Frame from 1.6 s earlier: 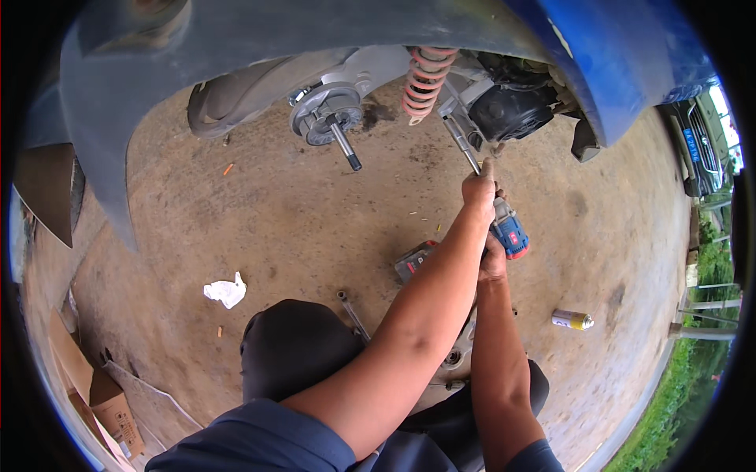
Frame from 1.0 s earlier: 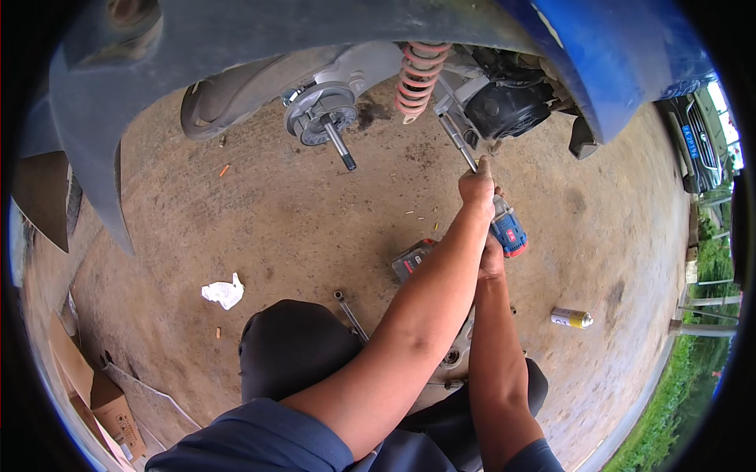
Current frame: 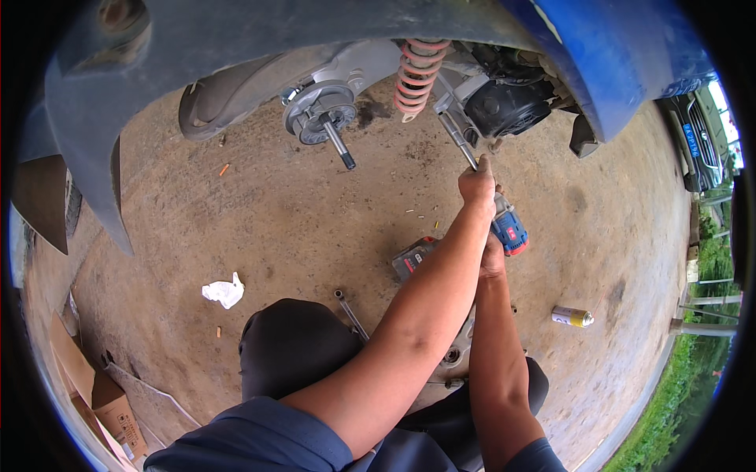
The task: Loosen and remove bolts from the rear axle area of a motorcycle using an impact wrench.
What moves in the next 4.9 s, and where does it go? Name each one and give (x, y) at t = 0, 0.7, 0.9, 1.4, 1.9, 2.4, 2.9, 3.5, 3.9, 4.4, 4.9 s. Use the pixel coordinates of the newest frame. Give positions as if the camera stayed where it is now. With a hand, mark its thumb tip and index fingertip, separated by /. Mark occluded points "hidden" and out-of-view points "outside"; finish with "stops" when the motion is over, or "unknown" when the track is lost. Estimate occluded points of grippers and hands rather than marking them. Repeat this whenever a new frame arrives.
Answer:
left hand: (485, 153)/(488, 172) (486, 154)/(488, 171) (489, 156)/(491, 172) (481, 153)/(483, 170) (482, 169)/(488, 176) (485, 168)/(488, 179) (486, 155)/(487, 177) stops

